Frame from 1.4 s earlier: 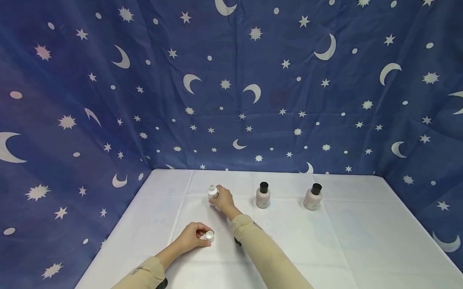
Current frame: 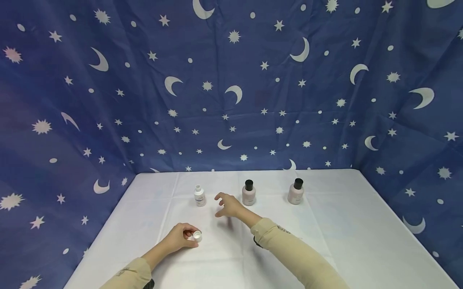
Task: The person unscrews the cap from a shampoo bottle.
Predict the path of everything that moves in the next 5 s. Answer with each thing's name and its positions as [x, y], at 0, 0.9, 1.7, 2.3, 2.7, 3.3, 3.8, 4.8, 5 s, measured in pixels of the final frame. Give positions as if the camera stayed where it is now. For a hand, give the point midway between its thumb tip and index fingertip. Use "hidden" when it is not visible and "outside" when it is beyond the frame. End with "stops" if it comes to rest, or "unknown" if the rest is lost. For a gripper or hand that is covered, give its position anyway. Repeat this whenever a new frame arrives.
left hand: [199, 239] [187, 239] [195, 211] [220, 195] [229, 185] [237, 181] [243, 181] [251, 182] [251, 182]
right hand: [214, 207] [230, 211] [258, 220] [268, 211] [268, 205] [263, 198] [259, 196] [248, 192] [247, 191]

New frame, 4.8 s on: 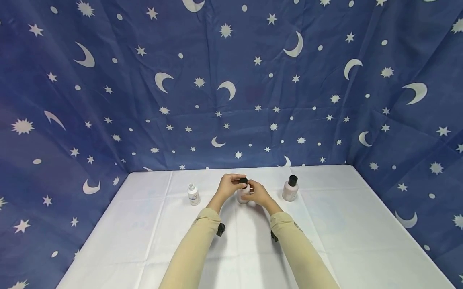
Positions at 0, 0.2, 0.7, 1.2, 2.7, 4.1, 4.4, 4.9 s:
pink shampoo bottle: [244, 194] [244, 194] [242, 195] [242, 194] [245, 198] [241, 219] [242, 209] [239, 204]
black bottle cap: [244, 181] [244, 182] [242, 182] [242, 181] [238, 185] [236, 201] [237, 196] [232, 191]
left hand: [245, 180] [245, 180] [244, 180] [243, 180] [238, 182] [241, 202] [242, 193] [237, 188]
right hand: [242, 190] [242, 189] [240, 189] [240, 190] [242, 193] [238, 214] [239, 204] [235, 201]

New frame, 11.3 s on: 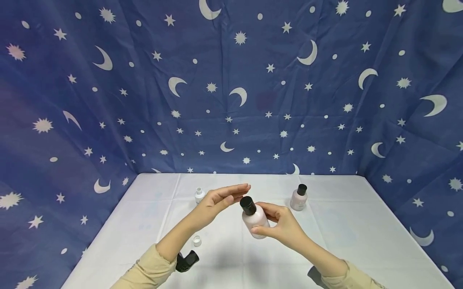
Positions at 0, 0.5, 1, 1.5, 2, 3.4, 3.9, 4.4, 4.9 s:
left hand: [242, 193] [246, 205] [247, 205] [248, 198] [245, 190] [247, 197] [242, 183] [249, 193] [250, 195]

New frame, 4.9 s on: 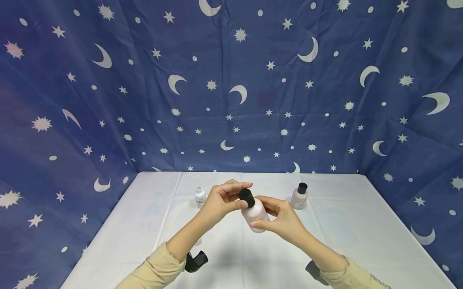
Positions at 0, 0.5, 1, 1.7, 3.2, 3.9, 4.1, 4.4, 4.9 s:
pink shampoo bottle: [255, 215] [254, 216] [254, 217] [254, 217] [257, 219] [267, 213] [268, 212] [268, 209] [272, 205]
left hand: [250, 194] [249, 197] [245, 188] [245, 196] [243, 189] [242, 198] [240, 201] [246, 200] [240, 206]
right hand: [250, 210] [248, 211] [249, 212] [249, 212] [252, 214] [262, 209] [264, 209] [265, 205] [267, 199]

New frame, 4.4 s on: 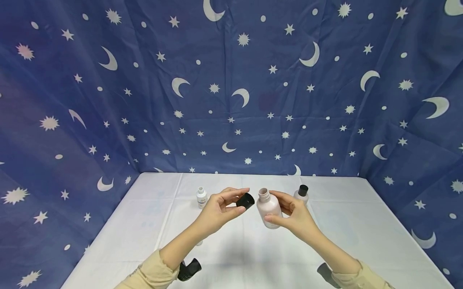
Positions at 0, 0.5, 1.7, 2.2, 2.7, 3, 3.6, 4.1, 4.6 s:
pink shampoo bottle: [269, 210] [273, 205] [266, 198] [259, 198] [255, 199] stops
black bottle cap: [245, 201] [240, 202] [244, 215] [248, 220] [251, 228] [255, 228] [255, 235] stops
left hand: [247, 200] [241, 206] [246, 216] [249, 223] [253, 230] [256, 230] [255, 237] stops
right hand: [265, 205] [268, 200] [263, 194] [257, 194] [253, 196] stops

